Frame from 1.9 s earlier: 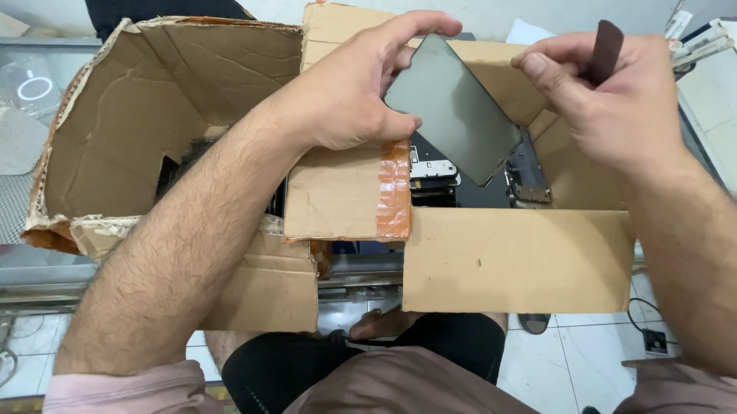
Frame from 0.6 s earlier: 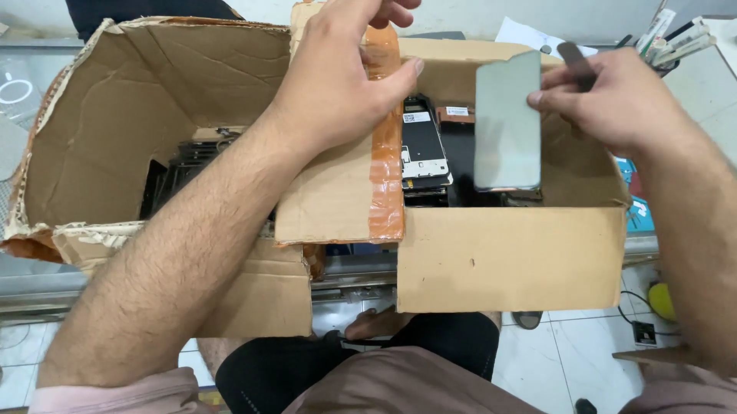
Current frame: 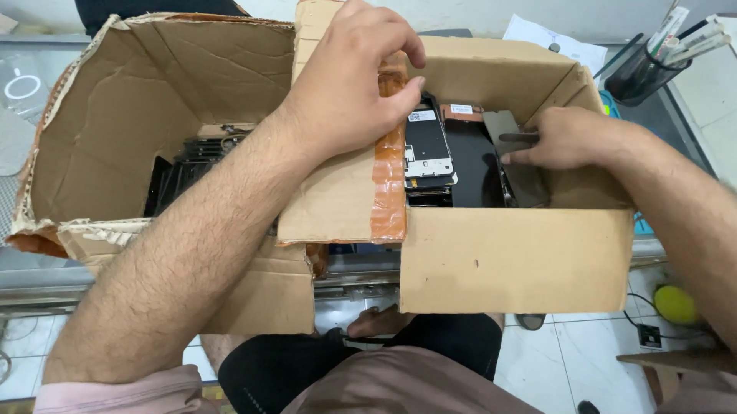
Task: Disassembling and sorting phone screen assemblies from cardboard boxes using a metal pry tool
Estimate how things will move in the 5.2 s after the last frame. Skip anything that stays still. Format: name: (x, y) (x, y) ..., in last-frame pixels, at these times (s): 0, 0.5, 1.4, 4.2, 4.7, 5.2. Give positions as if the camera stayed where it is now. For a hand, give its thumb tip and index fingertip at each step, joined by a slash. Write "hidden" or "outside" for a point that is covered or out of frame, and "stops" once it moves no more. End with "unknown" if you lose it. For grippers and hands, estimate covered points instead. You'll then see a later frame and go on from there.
metal pry tool: (522, 139) (558, 80) (516, 142) hidden hidden (568, 191)
phone screen with plain silver-grey surface: (514, 159) (531, 138) (498, 156) hidden (473, 155) (473, 155)
left hand: (416, 79)/(416, 70) (415, 83)/(414, 76) (415, 85)/(412, 80) (147, 201)/(130, 218) (183, 173)/(174, 179) (280, 136)/(262, 110)
right hand: (505, 158)/(526, 145) (547, 111)/(549, 114) (486, 169)/(510, 157) unknown

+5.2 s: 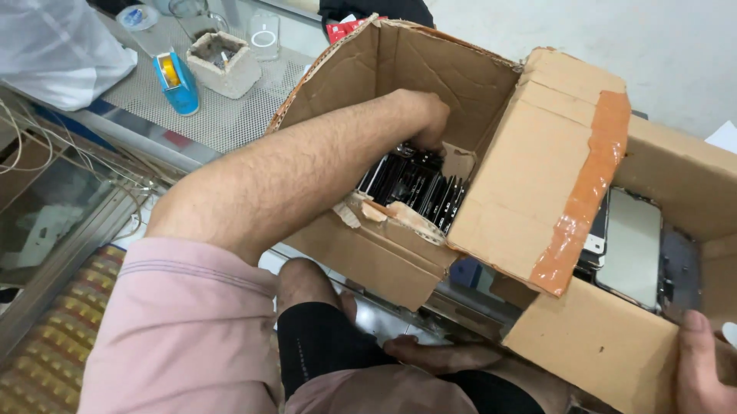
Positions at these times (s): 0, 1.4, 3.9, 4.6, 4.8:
metal pry tool: (730, 336) outside outside (730, 231) (736, 232)
dark phone screen with silver corner patch: hidden hidden (452, 61) (595, 205) (597, 204)
left hand: (443, 153)/(435, 125) (444, 137)/(452, 119) outside/(413, 25) (608, 141)/(605, 164) (609, 138)/(614, 156)
right hand: (694, 319)/(700, 339) (695, 325)/(715, 353) (705, 329)/outside (677, 226)/(642, 231) (669, 226)/(643, 235)

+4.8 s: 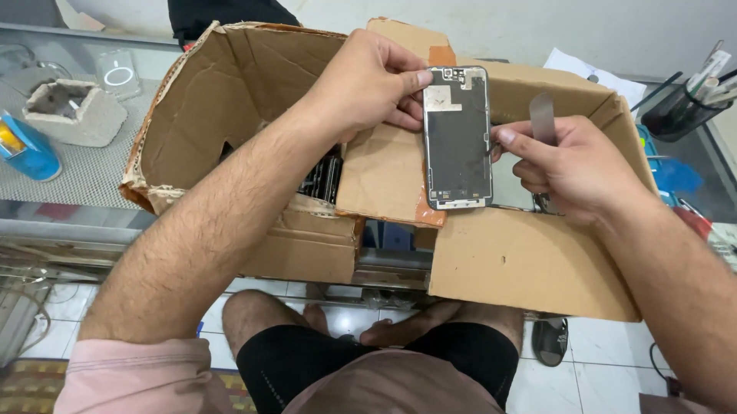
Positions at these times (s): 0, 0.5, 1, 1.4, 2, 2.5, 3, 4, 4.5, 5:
metal pry tool: (544, 123) (595, 88) (611, 108) (621, 121) (577, 250) (574, 254) (579, 257) (568, 254) (649, 255) (595, 107)
dark phone screen with silver corner patch: (457, 137) (501, 115) (577, 152) (550, 180) stops
black-backed phone screen with green dots: hidden hidden hidden hidden hidden hidden hidden (256, 54) (401, 56) (465, 83)
left hand: (430, 76)/(440, 90) (429, 80)/(429, 65) (361, 152)/(350, 145) (355, 151)/(344, 157) (233, 131)/(255, 118) (299, 137)/(291, 111) (288, 113)/(297, 114) (226, 8)/(225, 34) (324, 15)/(330, 27) (395, 79)/(395, 79)
right hand: (501, 135)/(489, 149) (543, 113)/(542, 118) (613, 137)/(610, 150) (618, 131)/(618, 141) (536, 235)/(544, 222) (538, 236)/(554, 223) (539, 236)/(556, 220) (533, 231)/(552, 212) (588, 215)/(585, 200) (541, 105)/(540, 105)

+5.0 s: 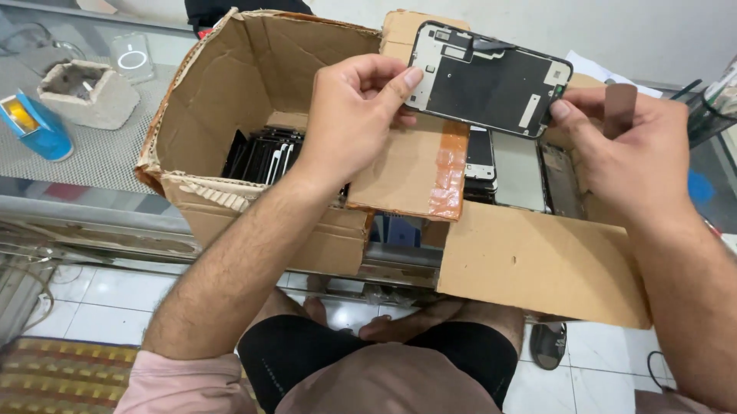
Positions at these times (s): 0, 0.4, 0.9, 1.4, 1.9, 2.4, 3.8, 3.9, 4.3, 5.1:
metal pry tool: (618, 110) (654, 99) (674, 92) (671, 67) (667, 37) (679, 57) (667, 48) (670, 48) (653, 58) (643, 64)
black-backed phone screen with green dots: (487, 80) (506, 91) (515, 90) (552, 64) (536, 94) (511, 90) (503, 88) (505, 89) stops
left hand: (418, 72)/(418, 73) (431, 105)/(431, 110) (430, 117)/(437, 107) unknown
right hand: (562, 106)/(561, 106) (584, 89)/(582, 92) (607, 83)/(600, 86) (658, 12)/outside (597, 22)/(598, 41) outside/(651, 23) (645, 23)/(614, 15) (639, 27)/(609, 21) (619, 34)/(599, 33) (602, 38)/(586, 35)

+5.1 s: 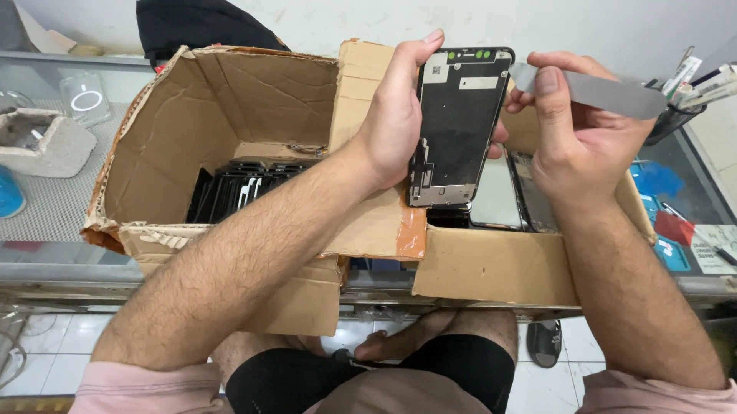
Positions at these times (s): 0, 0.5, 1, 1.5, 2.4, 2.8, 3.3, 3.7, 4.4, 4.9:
metal pry tool: (588, 90) (582, 92) (595, 90) (591, 97) (600, 96) (592, 96) (589, 89) (592, 86) (581, 84) (634, 119)
black-backed phone screen with green dots: (459, 127) (457, 131) (461, 131) (460, 132) (460, 132) (460, 135) (459, 138) (460, 137) (456, 145) (458, 139)
left hand: (434, 36)/(514, 85) (437, 42)/(513, 99) (438, 43)/(518, 91) (439, 46)/(517, 97) (437, 44)/(518, 90) (446, 50)/(521, 102) (451, 49)/(519, 110) (450, 48)/(515, 117) (459, 53)/(512, 113) (449, 42)/(503, 116)
right hand: (545, 67)/(530, 63) (540, 69)/(526, 68) (556, 69)/(540, 63) (551, 73)/(536, 66) (557, 72)/(542, 68) (549, 72)/(532, 69) (538, 72)/(525, 77) (537, 70)/(541, 74) (518, 80)/(523, 84) (603, 81)/(574, 62)

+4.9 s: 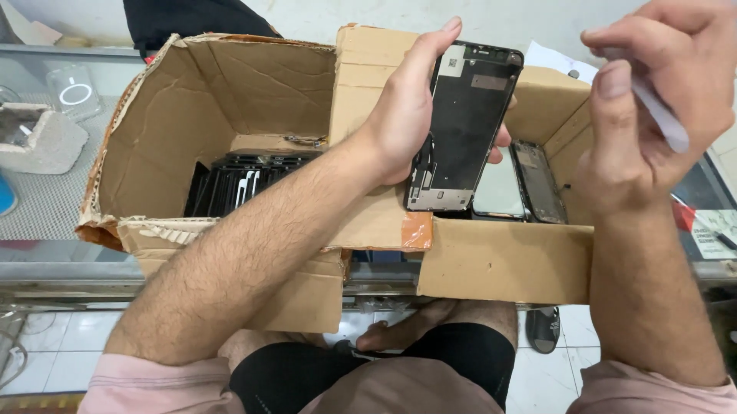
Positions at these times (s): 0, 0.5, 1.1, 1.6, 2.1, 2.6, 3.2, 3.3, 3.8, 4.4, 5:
metal pry tool: (651, 101) (547, 117) (525, 127) (528, 132) (540, 137) (566, 145) (560, 126) (565, 121) (562, 143) (539, 165) (509, 149)
black-backed phone screen with green dots: (464, 127) (462, 125) (461, 125) (456, 125) (456, 123) (455, 120) (457, 123) (457, 125) (460, 126) (458, 124) (459, 141)
left hand: (455, 23)/(511, 101) (457, 22)/(515, 73) (451, 27)/(497, 49) (447, 24)/(481, 27) (446, 23)/(499, 106) (445, 16)/(499, 68) (441, 21)/(466, 30) (451, 19)/(505, 83) (445, 40)/(466, 18) (447, 32)/(476, 24) (481, 39)/(474, 103)
right hand: (621, 60)/(587, 42) (509, 78)/(517, 56) (518, 78)/(511, 73) (508, 89)/(498, 103) (505, 104)/(500, 116) (500, 122)/(498, 129) (495, 96)/(523, 86) (495, 101)/(535, 82) (482, 127)/(510, 113) (491, 129)/(503, 109) (486, 99)/(467, 96)

